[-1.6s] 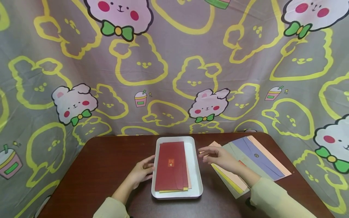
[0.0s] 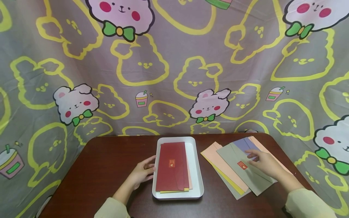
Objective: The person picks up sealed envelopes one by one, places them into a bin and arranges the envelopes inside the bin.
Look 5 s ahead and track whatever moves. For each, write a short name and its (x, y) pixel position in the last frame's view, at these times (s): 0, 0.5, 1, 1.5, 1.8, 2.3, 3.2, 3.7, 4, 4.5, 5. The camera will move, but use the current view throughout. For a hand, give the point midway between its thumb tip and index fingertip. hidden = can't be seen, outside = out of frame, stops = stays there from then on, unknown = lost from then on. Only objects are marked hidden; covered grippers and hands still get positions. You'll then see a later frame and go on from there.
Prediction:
gray-green envelope with red seal: (244, 168) (244, 168) (244, 168) (245, 168) (243, 168) (244, 169) (241, 169) (239, 167) (238, 166) (235, 162) (229, 159)
right hand: (247, 157) (250, 161) (252, 165) (250, 166) (250, 165) (251, 163) (252, 161) (250, 161) (249, 159) (247, 156) (241, 153)

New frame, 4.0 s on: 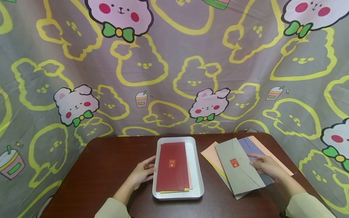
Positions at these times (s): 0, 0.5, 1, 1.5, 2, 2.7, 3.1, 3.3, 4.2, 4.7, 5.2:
gray-green envelope with red seal: (237, 165) (234, 161) (229, 159) (219, 158) (207, 160) (195, 160) (188, 159) (185, 160) (177, 164) (176, 165) (174, 166)
right hand: (250, 159) (247, 156) (241, 153) (231, 152) (219, 154) (206, 153) (199, 153) (195, 154) (187, 158) (185, 160) (183, 165)

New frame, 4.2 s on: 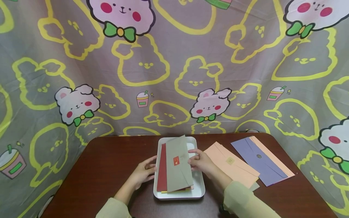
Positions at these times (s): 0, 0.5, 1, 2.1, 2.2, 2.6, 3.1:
right hand: (188, 158) (186, 159) (184, 165) (194, 159) (197, 158) (211, 154) (233, 148)

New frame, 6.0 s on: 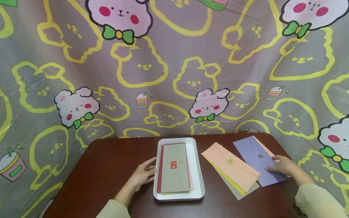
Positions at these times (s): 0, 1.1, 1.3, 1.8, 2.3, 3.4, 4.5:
purple envelope: hidden (262, 151) (263, 149) (254, 149) (245, 154) (221, 154) (201, 160)

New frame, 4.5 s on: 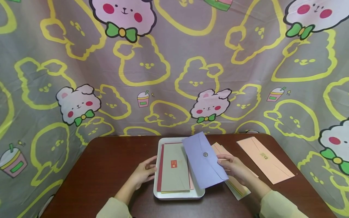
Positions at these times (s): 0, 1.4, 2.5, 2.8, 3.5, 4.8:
purple envelope: (204, 160) (183, 161) (177, 164) (176, 164) stops
right hand: (216, 160) (195, 161) (186, 164) (186, 164) (189, 166) (219, 154)

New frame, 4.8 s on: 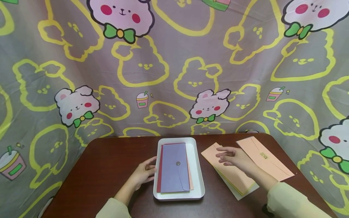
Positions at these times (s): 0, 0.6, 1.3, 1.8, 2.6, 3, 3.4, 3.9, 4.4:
right hand: (218, 154) (234, 157) (239, 165) (238, 168) (241, 167) (243, 166) (243, 167) (241, 169) (241, 165)

